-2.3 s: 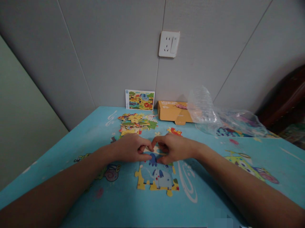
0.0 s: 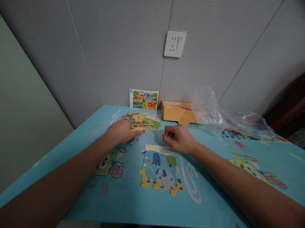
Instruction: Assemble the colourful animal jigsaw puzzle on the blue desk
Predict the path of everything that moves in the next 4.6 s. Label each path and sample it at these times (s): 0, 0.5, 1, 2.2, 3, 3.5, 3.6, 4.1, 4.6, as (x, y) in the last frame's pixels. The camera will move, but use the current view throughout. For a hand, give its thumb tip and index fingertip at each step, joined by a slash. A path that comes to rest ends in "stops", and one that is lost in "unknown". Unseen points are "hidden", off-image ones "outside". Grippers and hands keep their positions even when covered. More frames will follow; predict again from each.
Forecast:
cream puzzle piece with blue cloud: hidden hidden hidden hidden hidden hidden (132, 129) (132, 120) (152, 128)
yellow patterned puzzle piece: hidden hidden hidden (135, 116) (146, 121) (162, 126) (162, 128) (160, 130) hidden
left hand: (142, 131)/(129, 133) (135, 126)/(131, 129) (122, 127)/(125, 119) (129, 117)/(127, 124) (143, 119)/(139, 116) (135, 129)/(128, 129) (135, 132)/(128, 133) (132, 116)/(130, 114) (149, 132)/(150, 126)
right hand: (164, 137)/(169, 141) (163, 139)/(168, 143) (162, 137)/(166, 141) (161, 139)/(165, 143) (156, 138)/(155, 132) (165, 129)/(171, 135) (164, 129)/(170, 133) (163, 128)/(165, 131) (157, 133)/(161, 136)

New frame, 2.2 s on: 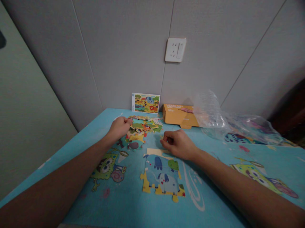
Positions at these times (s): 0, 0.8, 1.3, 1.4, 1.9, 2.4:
cream puzzle piece with blue cloud: hidden hidden hidden (134, 132) (134, 123) (154, 131)
yellow patterned puzzle piece: (137, 119) (147, 125) (164, 129) (164, 131) (162, 133) hidden
left hand: (131, 120)/(129, 127) (144, 122)/(141, 119) (137, 132)/(130, 132) (137, 135)/(130, 136) (134, 119)/(132, 117) (151, 135)/(151, 130)
right hand: (162, 142)/(167, 146) (158, 141)/(157, 135) (167, 132)/(172, 139) (166, 132)/(172, 136) (164, 131)/(167, 134) (159, 136)/(163, 139)

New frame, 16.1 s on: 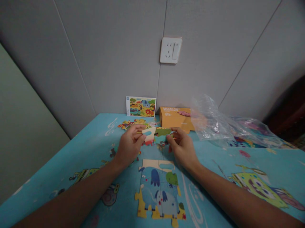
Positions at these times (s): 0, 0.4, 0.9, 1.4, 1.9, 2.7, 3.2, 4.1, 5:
cream puzzle piece with blue cloud: (149, 136) (146, 137) (147, 138) (150, 143) hidden hidden hidden hidden hidden
green tree puzzle piece: (163, 134) (160, 140) (160, 141) (159, 140) (168, 136) (166, 136) (165, 137) (166, 138) hidden
yellow, red and purple puzzle piece: hidden hidden hidden hidden hidden hidden hidden (125, 120) (156, 138)
left hand: (146, 135)/(145, 129) (144, 134)/(143, 129) (145, 134)/(144, 130) (153, 140)/(152, 134) (125, 129)/(126, 124) (128, 129)/(127, 121) (127, 129)/(131, 125) (123, 119)/(124, 121) (145, 138)/(148, 142)
right hand: (167, 136)/(167, 132) (166, 138)/(163, 134) (165, 138)/(163, 134) (160, 142)/(160, 140) (171, 135)/(170, 136) (169, 135)/(171, 138) (168, 136)/(170, 140) (169, 136)/(171, 136) (159, 142)/(156, 133)

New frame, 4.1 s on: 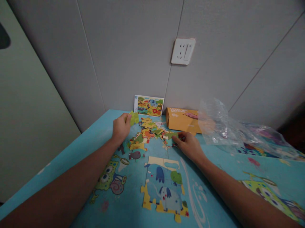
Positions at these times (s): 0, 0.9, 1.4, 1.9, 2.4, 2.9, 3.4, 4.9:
yellow, red and purple puzzle piece: (133, 118) (162, 137) (159, 139) (161, 140) (161, 139) (161, 137) (163, 135) (174, 135)
left hand: (131, 116)/(132, 118) (153, 136)/(155, 140) (149, 139)/(157, 137) (158, 145)/(162, 131) (157, 144)/(161, 130) (155, 141)/(159, 126) (157, 141)/(157, 123) (150, 139)/(146, 132)
right hand: (175, 137)/(177, 136) (165, 141)/(163, 132) (164, 143)/(165, 133) (166, 142)/(164, 134) (166, 143)/(164, 137) (166, 143)/(166, 138) (168, 139)/(169, 135) (180, 131)/(180, 136)

